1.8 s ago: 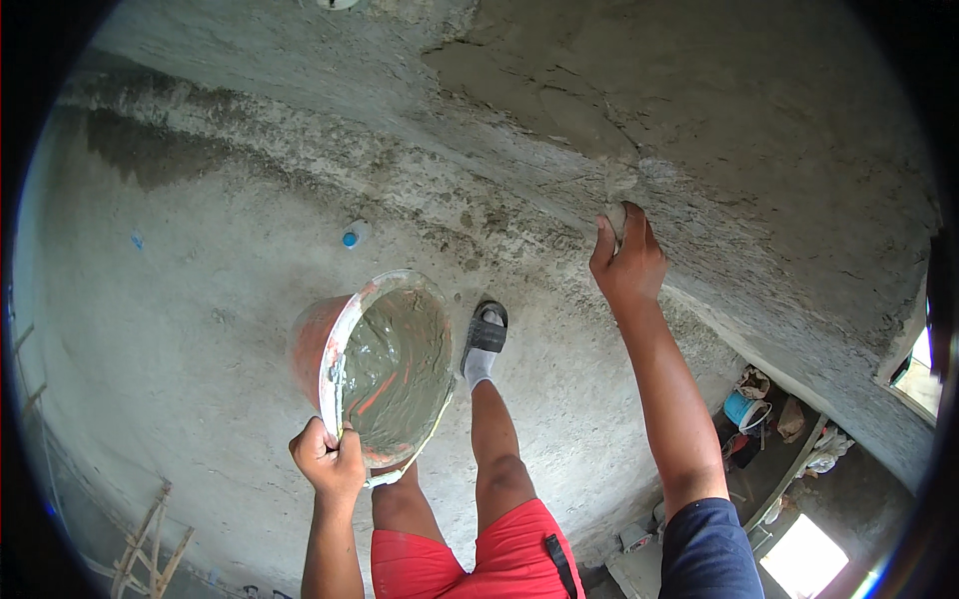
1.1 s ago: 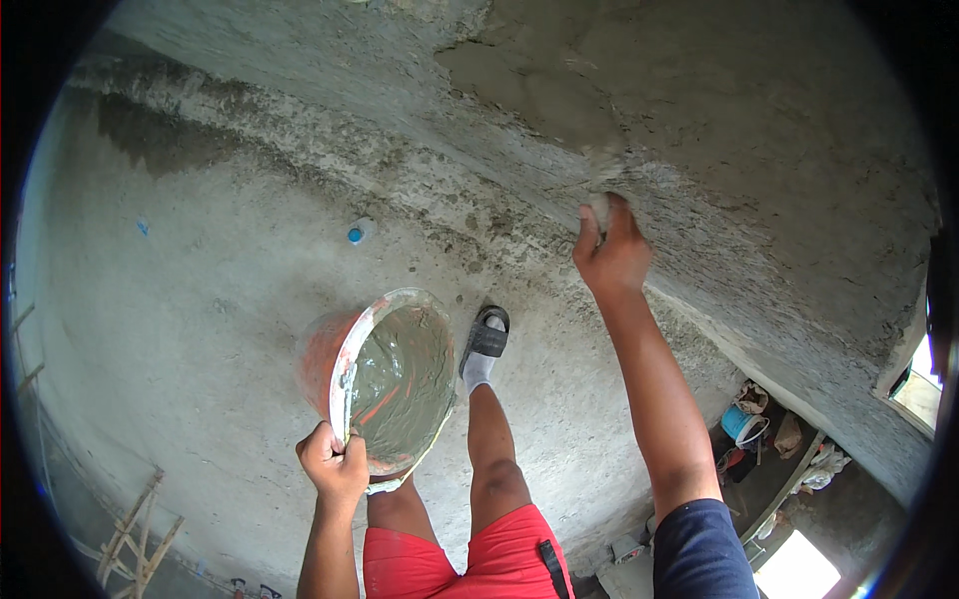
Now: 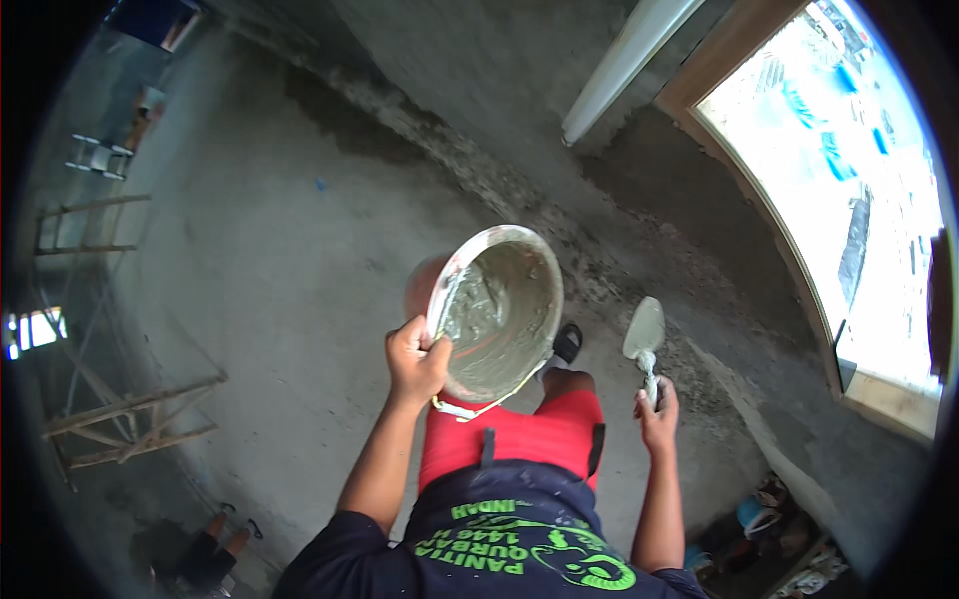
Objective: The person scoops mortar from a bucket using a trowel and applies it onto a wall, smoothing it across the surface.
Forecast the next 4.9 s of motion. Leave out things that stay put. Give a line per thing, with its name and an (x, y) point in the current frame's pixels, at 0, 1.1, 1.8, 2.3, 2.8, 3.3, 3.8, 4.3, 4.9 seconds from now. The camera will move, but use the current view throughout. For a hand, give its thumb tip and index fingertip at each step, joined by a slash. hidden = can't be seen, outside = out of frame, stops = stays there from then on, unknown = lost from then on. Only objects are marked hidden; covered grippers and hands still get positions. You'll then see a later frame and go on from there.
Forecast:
orange plastic mortar bucket: (489, 311) (569, 361) (554, 331) (541, 293) (517, 269) (492, 307) (490, 308) (490, 309) (494, 319)
metal masonry trowel: (646, 344) (545, 329) (601, 348) (584, 326) (602, 278) (651, 273) (627, 237) (676, 280) (641, 250)
left hand: (444, 339)/(428, 352) (475, 363)/(423, 386) (468, 327)/(435, 350) (474, 303)/(444, 319) (470, 293)/(451, 302) (451, 327)/(435, 331) (446, 335)/(434, 338) (448, 331)/(436, 335) (452, 339)/(441, 342)
right hand: (640, 392)/(648, 386) (604, 353)/(597, 378) (619, 407)/(627, 399) (596, 391)/(603, 375) (599, 323)/(610, 310) (634, 306)/(647, 299) (625, 278)/(640, 265) (654, 313)/(668, 306) (640, 289)/(653, 279)

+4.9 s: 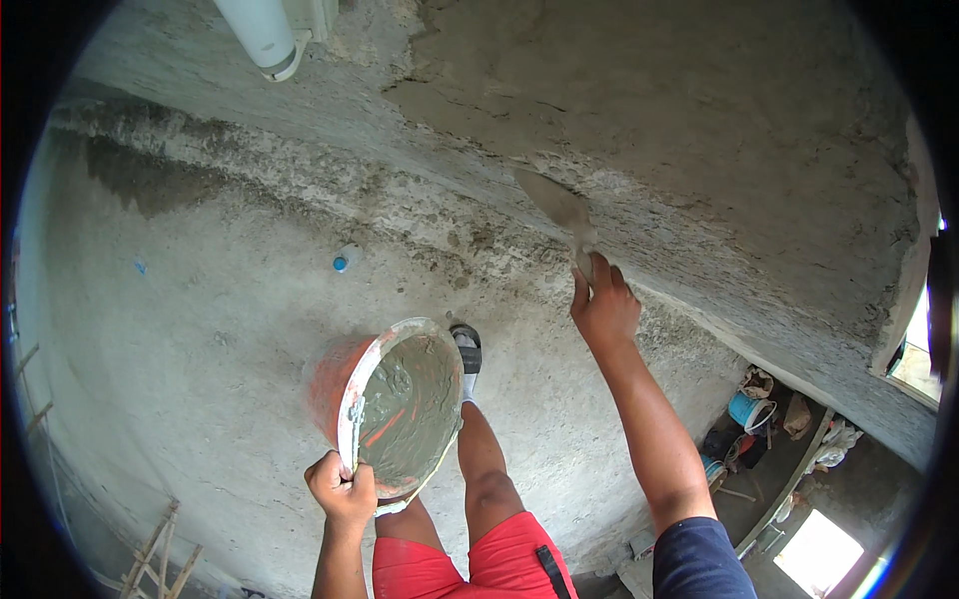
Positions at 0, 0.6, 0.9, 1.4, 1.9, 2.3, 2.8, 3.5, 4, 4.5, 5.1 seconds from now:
orange plastic mortar bucket: (393, 409) (388, 410) (379, 446) outside outside outside (376, 570) outside outside outside hidden
metal masonry trowel: (566, 219) (654, 266) (614, 391) (613, 447) (660, 499) (640, 478) (596, 340) (660, 299) (726, 431) (712, 527) (601, 377)
left hand: (353, 465)/(342, 481) (346, 463)/(333, 479) (331, 502)/(318, 522) outside outside outside outside outside unknown
right hand: (579, 276)/(595, 256) (656, 312)/(667, 300) (611, 426)/(627, 418) (651, 479)/(629, 484) (700, 512)/(634, 519) (669, 487)/(614, 515) (606, 389)/(616, 370) (654, 316)/(661, 302) (719, 486)/(721, 460) (697, 554)/(681, 541) (616, 401)/(622, 391)

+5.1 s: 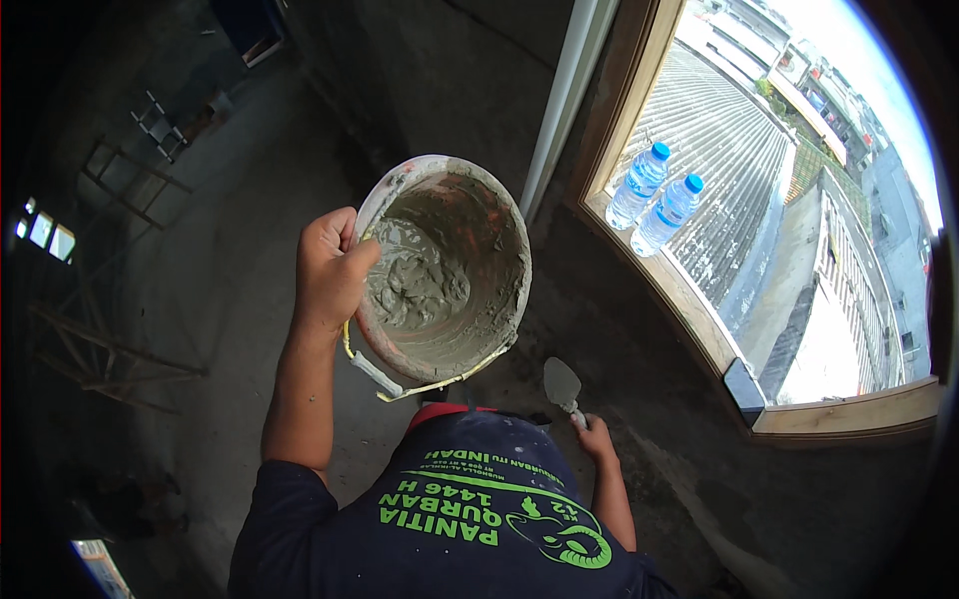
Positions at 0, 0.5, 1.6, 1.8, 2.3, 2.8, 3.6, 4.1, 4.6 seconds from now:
orange plastic mortar bucket: (439, 270) (454, 288) (428, 329) (425, 349) (428, 363) (423, 294) (426, 293) (416, 299) (451, 273)
metal masonry trowel: (566, 394) (553, 320) (610, 369) (638, 378) (674, 467) (615, 366) (643, 403) (623, 432) (590, 323)
left hand: (375, 251)/(352, 257) (398, 259)/(373, 258) (368, 317)/(351, 320) (364, 345)/(350, 349) (363, 358)/(350, 361) (363, 285)/(347, 289) (371, 283)/(354, 284) (363, 284)/(348, 282) (392, 263)/(373, 266)
right hand: (569, 414)/(577, 422) (617, 352)/(619, 330) (617, 406)/(630, 392) (632, 408)/(643, 392) (658, 488)/(669, 489) (603, 412)/(613, 401) (620, 405)/(633, 401) (619, 455)/(603, 464) (579, 375)/(565, 379)

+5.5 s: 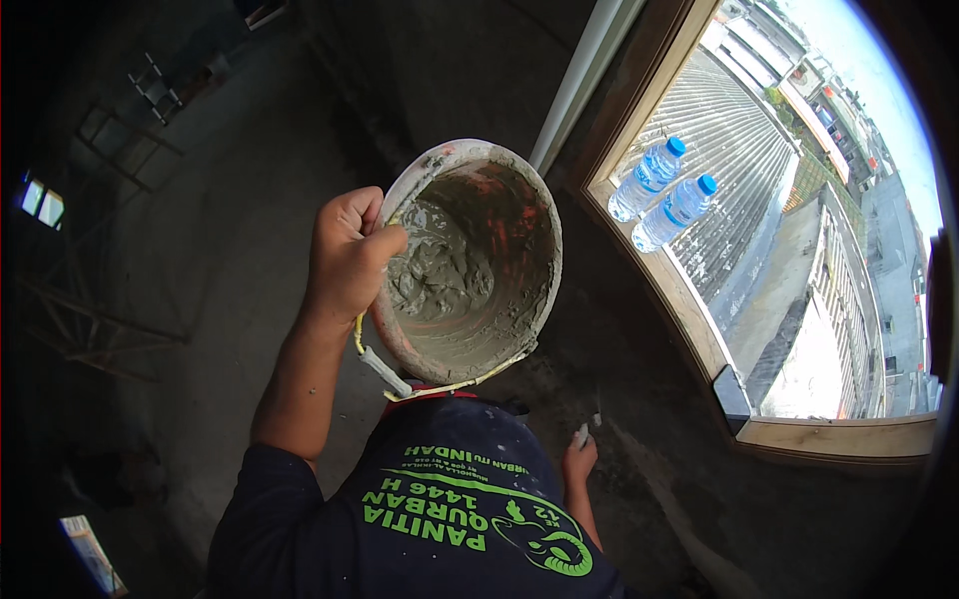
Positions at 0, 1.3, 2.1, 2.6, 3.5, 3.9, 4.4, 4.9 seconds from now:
orange plastic mortar bucket: (465, 262) (504, 211) (488, 204) (459, 227) (333, 324) (362, 294) (443, 294) (489, 309)
metal masonry trowel: (590, 415) (567, 291) (558, 275) (602, 407) (510, 349) (402, 312) (463, 297) (472, 311)
left hand: (396, 237)/(369, 242) (463, 186)/(448, 199) (443, 178)/(423, 190) (397, 197)/(375, 210) (298, 312)/(301, 305) (316, 281)/(296, 286) (400, 258)/(370, 258) (457, 256)/(432, 247)
right hand: (578, 433)/(588, 429) (525, 343)/(553, 328) (536, 337)/(556, 313) (580, 429)/(588, 421) (523, 406)/(533, 387) (446, 348)/(448, 323) (511, 325)/(515, 321) (516, 321)/(533, 334)

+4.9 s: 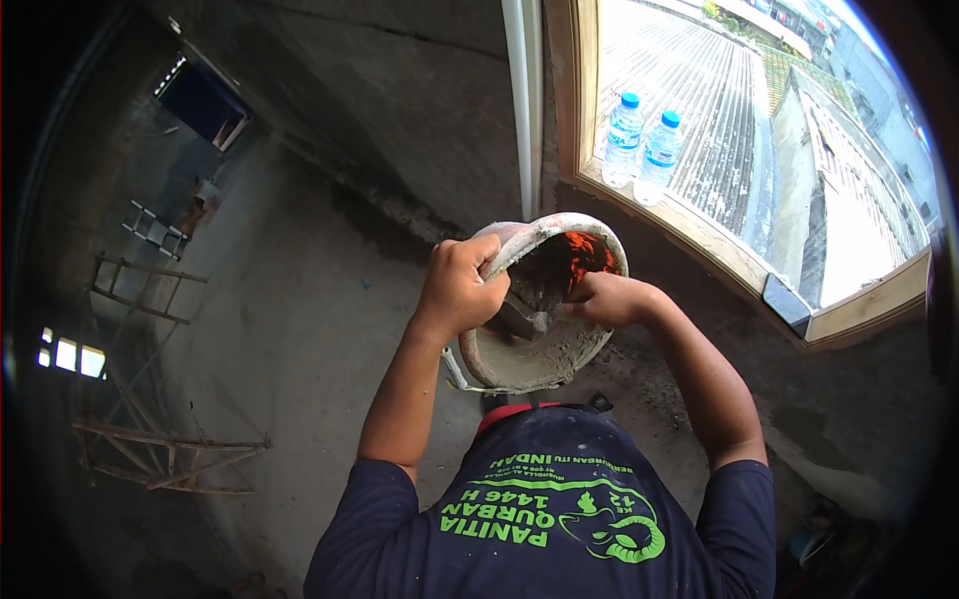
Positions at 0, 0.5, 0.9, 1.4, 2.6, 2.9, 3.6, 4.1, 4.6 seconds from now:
orange plastic mortar bucket: (539, 302) (537, 291) (498, 297) (485, 293) (512, 309) (497, 327) (491, 365) (488, 361) (479, 368)
metal masonry trowel: (527, 316) (567, 313) (546, 330) (538, 344) (567, 302) (584, 264) (578, 259) (568, 245) (596, 281)
left hand: (497, 270)/(475, 269) (483, 272)/(460, 275) (463, 293)/(446, 298) (455, 300)/(440, 304) (479, 331)/(472, 332) (466, 345)/(458, 347) (462, 382)/(452, 382) (458, 378)/(449, 380) (452, 383)/(443, 384)
right hand: (568, 310)/(586, 317) (620, 342)/(625, 357) (582, 358)/(588, 378) (547, 382)/(561, 364) (564, 329)/(573, 319) (576, 301)/(585, 291) (578, 293)/(585, 286) (567, 284)/(575, 274) (588, 316)/(599, 305)

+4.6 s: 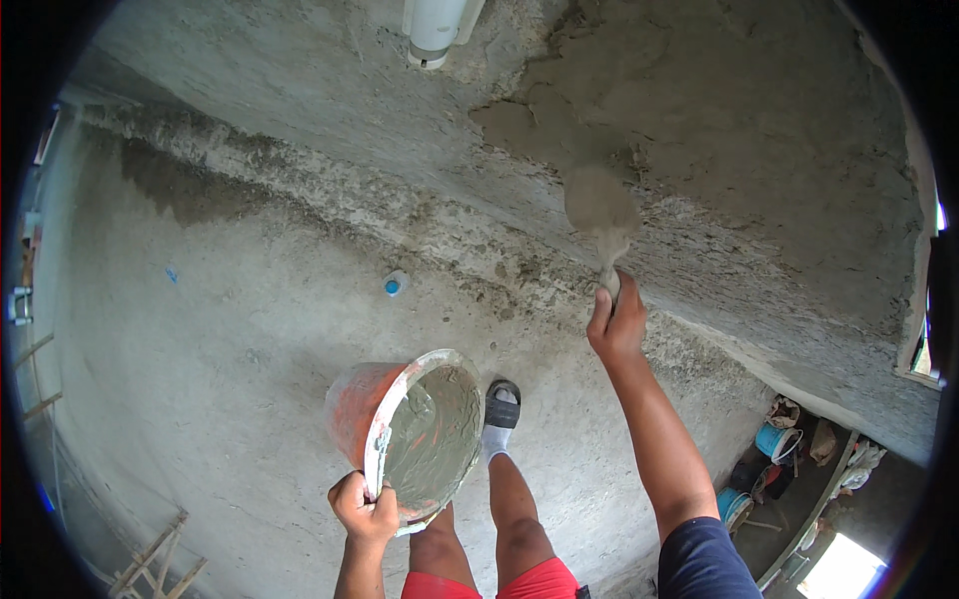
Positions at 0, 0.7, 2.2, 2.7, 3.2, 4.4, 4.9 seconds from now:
orange plastic mortar bucket: (412, 437) (429, 437) (432, 444) (435, 445) (445, 442) (452, 448) (452, 557)
metal masonry trowel: (604, 222) (633, 181) (583, 203) (666, 255) (585, 205) (664, 264) (639, 477)
left hand: (379, 487)/(367, 501) (394, 489)/(383, 504) (400, 492)/(391, 505) (402, 494)/(394, 505) (411, 495)/(403, 506) (418, 501)/(408, 514) (389, 595)/outside
right hand: (597, 292)/(614, 270) (628, 263)/(640, 242) (605, 268)/(623, 247) (661, 314)/(676, 297) (600, 259)/(618, 240) (660, 321)/(674, 314) (644, 494)/(654, 486)

